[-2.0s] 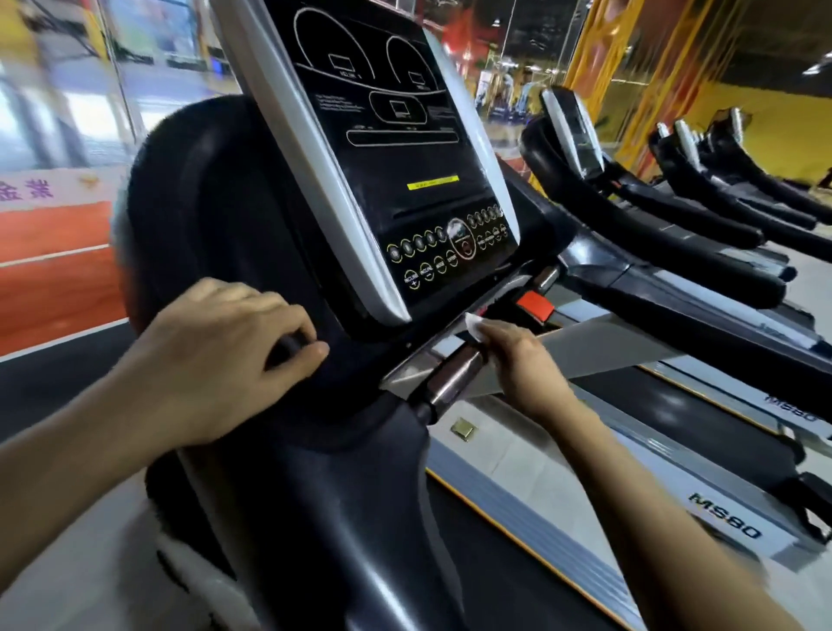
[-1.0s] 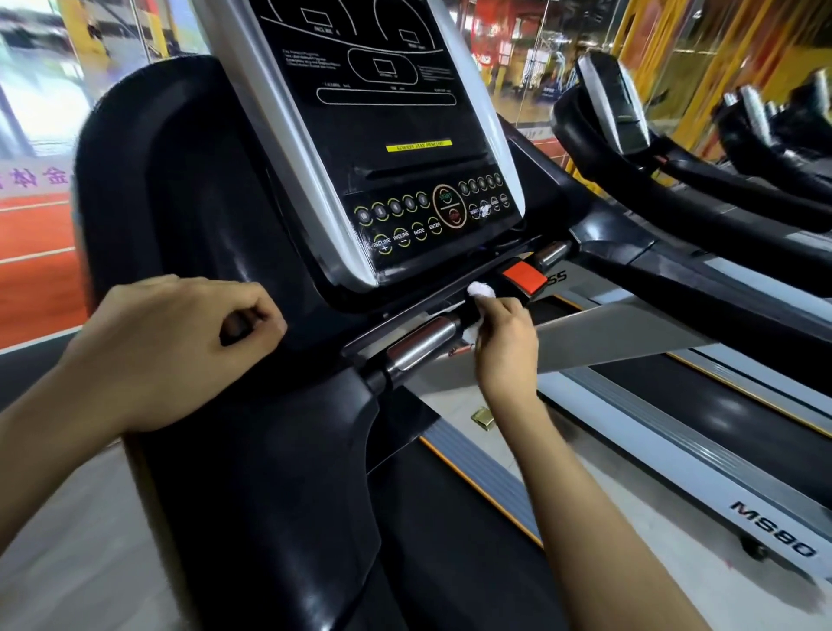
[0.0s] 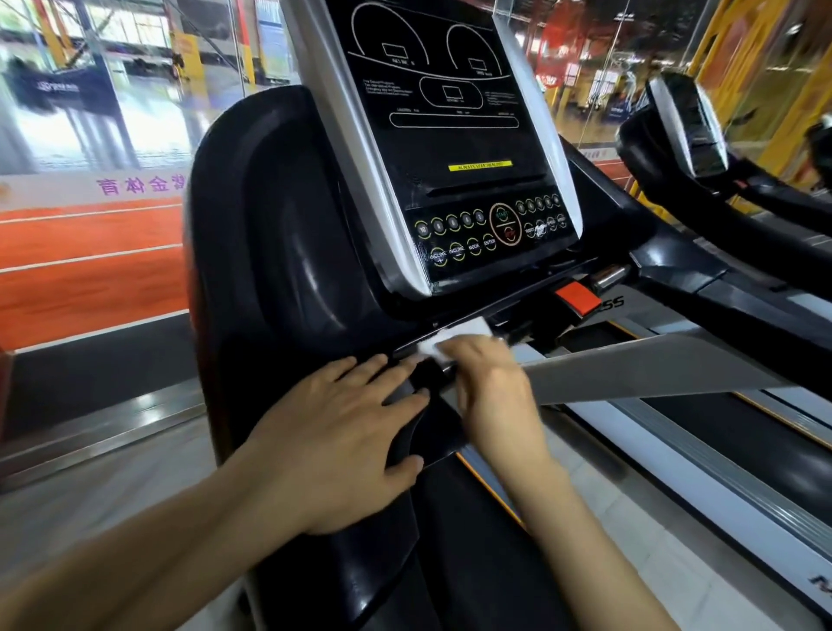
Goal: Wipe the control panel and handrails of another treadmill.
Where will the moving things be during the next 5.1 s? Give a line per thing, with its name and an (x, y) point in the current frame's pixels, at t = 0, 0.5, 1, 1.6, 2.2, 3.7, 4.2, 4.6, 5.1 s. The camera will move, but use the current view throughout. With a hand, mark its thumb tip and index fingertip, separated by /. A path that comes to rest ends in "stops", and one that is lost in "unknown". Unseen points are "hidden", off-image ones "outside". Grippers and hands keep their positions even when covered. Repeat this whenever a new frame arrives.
white cleaning wipe: (455, 337) (502, 333) (505, 336) (456, 393) (436, 348) (195, 270) (256, 451) (241, 411) (252, 353)
left hand: (436, 452)/(442, 370) (438, 443)/(442, 366) (434, 452)/(445, 374) (437, 447)/(445, 372) (404, 405)/(384, 418) (160, 224)/(226, 209) (189, 264)/(239, 268) (219, 302)/(255, 308) (215, 301)/(250, 305)
right hand: (467, 372)/(442, 351) (510, 379)/(496, 339) (492, 378)/(498, 340) (458, 391)/(444, 378) (444, 391)/(414, 365) (196, 333)/(189, 318) (216, 537)/(221, 480) (227, 490)/(225, 418) (242, 390)/(264, 377)

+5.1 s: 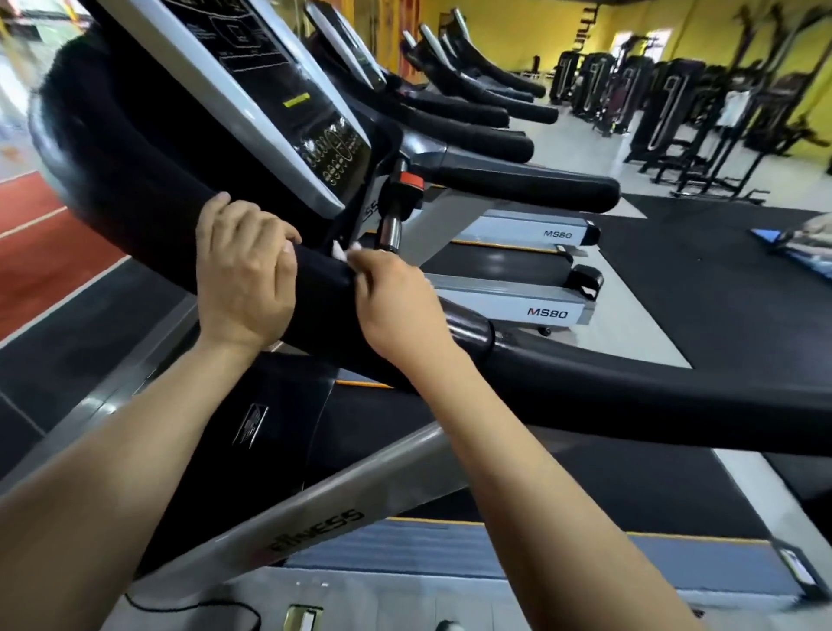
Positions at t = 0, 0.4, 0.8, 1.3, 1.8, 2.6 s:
white cleaning wipe: (346, 251) (541, 330) (405, 335) (549, 342) (758, 382) outside
left hand: (277, 239)/(286, 240) (271, 239)/(282, 240) (270, 238)/(280, 240) (404, 307)/(406, 288) (466, 327)/(449, 305) (536, 338)/(521, 332)
right hand: (366, 269)/(353, 268) (571, 356)/(550, 332) (406, 383)/(369, 354) (521, 377)/(516, 334) (721, 385)/(702, 367) (803, 423)/(801, 386)

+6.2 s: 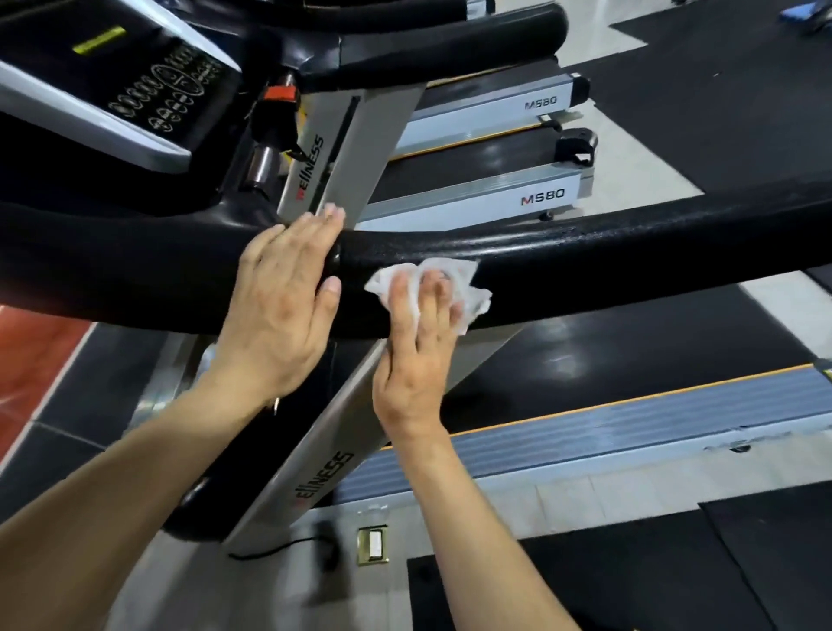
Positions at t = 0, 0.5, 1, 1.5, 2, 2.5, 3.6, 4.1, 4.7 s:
white cleaning wipe: (432, 289) (503, 267) (472, 296) (400, 409) (497, 337) (468, 347) (417, 350) (392, 350) (444, 383)
left hand: (328, 274)/(331, 211) (203, 271)/(196, 215) (192, 274)/(190, 217) (200, 336)/(202, 282) (345, 435)/(362, 399) (334, 427)/(344, 393) (335, 431)/(346, 397) (321, 441)/(327, 405) (320, 442)/(325, 412)
right hand: (416, 318)/(419, 266) (461, 297)/(487, 254) (436, 320)/(473, 292) (399, 428)/(410, 404) (463, 367)/(489, 344) (432, 374)/(441, 342) (396, 374)/(394, 345) (366, 374)/(370, 353) (412, 388)/(441, 369)

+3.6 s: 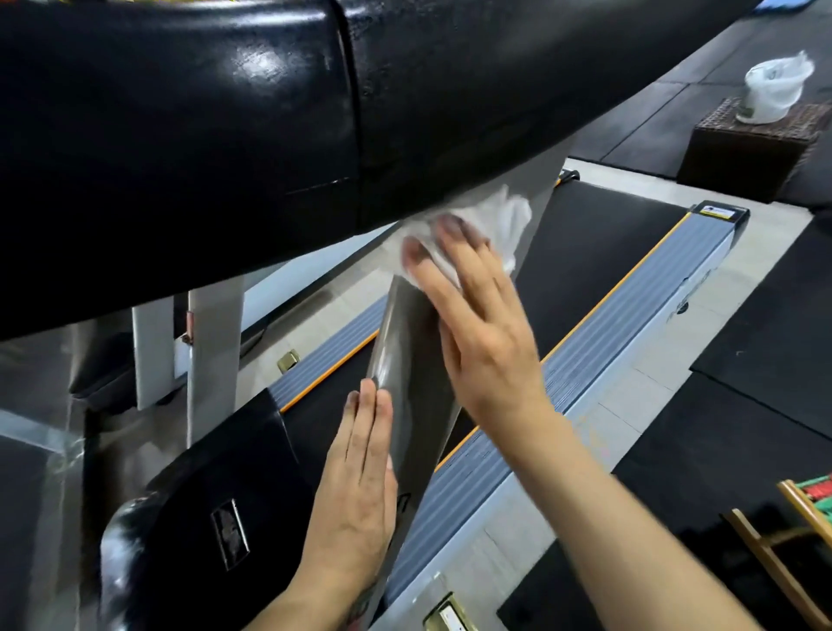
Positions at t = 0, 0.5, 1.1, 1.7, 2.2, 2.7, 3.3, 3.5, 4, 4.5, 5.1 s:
white cleaning wipe: (465, 232) (429, 253) (508, 280) (512, 281) (383, 360) (372, 464) (446, 432) (475, 387) (354, 456) (354, 499) (406, 548)
left hand: (383, 455)/(377, 393) (368, 486)/(354, 424) (367, 487)/(350, 443) (368, 487)/(348, 442) (365, 486)/(344, 451) (354, 494)/(352, 463) (358, 538)/(333, 495) (359, 543)/(331, 491) (355, 527)/(329, 487) (337, 617)/(305, 574) (340, 609)/(308, 571)
right hand: (451, 286)/(426, 251) (410, 308)/(391, 291) (467, 315)/(492, 267) (464, 320)/(494, 277) (370, 421)/(355, 400) (368, 507)/(348, 475) (420, 453)/(421, 420) (446, 411)/(463, 372) (356, 491)/(345, 463) (362, 525)/(329, 499) (375, 565)/(395, 530)

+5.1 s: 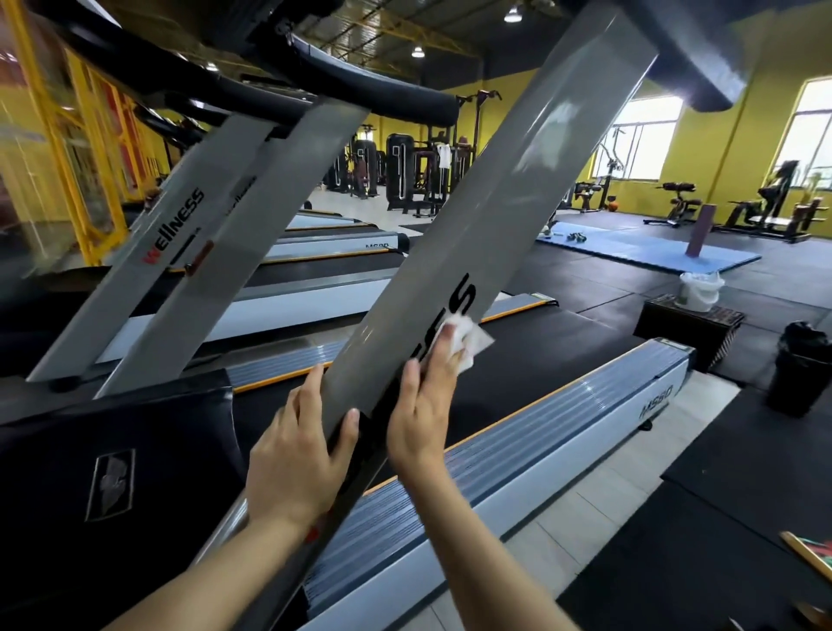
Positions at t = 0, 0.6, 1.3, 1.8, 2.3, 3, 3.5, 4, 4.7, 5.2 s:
white cleaning wipe: (462, 342) (429, 274) (438, 300) (410, 324) (405, 353) (264, 486) (266, 515) (350, 485) (413, 363) (283, 558)
left hand: (353, 411)/(321, 371) (351, 412)/(320, 377) (323, 457)/(286, 405) (340, 474)/(292, 398) (331, 477)/(291, 398) (259, 587)/(231, 500) (247, 590)/(228, 505) (237, 575)/(221, 506) (235, 575)/(224, 501) (223, 568)/(234, 497)
right hand: (418, 358)/(453, 323) (402, 322)/(398, 279) (396, 336)/(420, 288) (362, 374)/(382, 321) (356, 402)/(374, 349) (234, 563)/(227, 507) (227, 569)/(245, 511) (307, 483)/(359, 449) (372, 370)/(417, 336) (230, 590)/(273, 536)

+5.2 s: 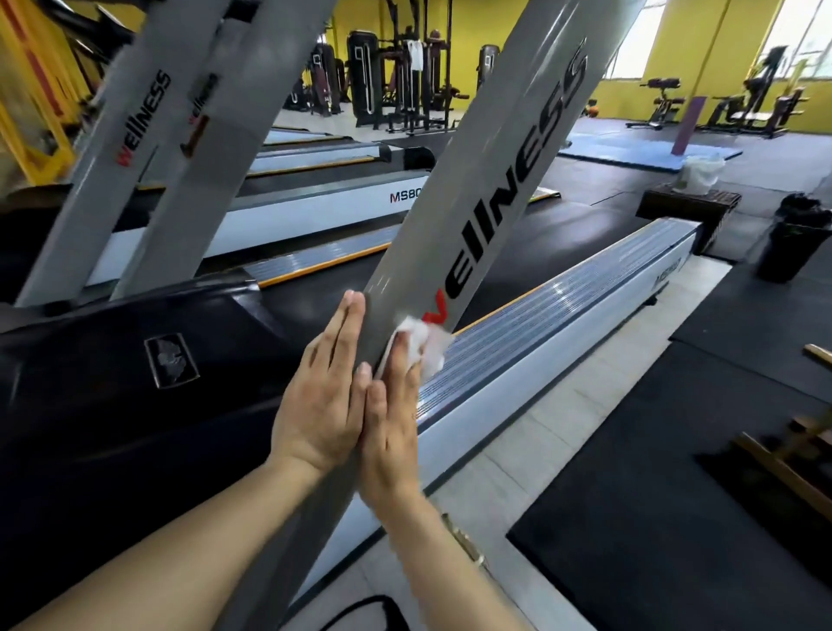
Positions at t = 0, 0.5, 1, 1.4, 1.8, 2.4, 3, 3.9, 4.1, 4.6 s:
white cleaning wipe: (420, 346) (343, 342) (281, 451) (329, 346) (304, 496) (371, 423) (384, 458) (189, 594) (198, 584) outside
left hand: (362, 361)/(356, 299) (276, 550)/(266, 481) (261, 563)/(252, 490) (246, 594)/(230, 526) (243, 605)/(232, 528) (240, 620)/(227, 527) (220, 623)/(231, 527) outside outside outside
right hand: (375, 377)/(404, 331) (315, 396)/(310, 349) (253, 521)/(251, 474) (300, 398)/(302, 370) (265, 556)/(282, 493) (328, 434)/(374, 400) (351, 453)/(394, 434) outside/(175, 622) outside/(185, 609) outside

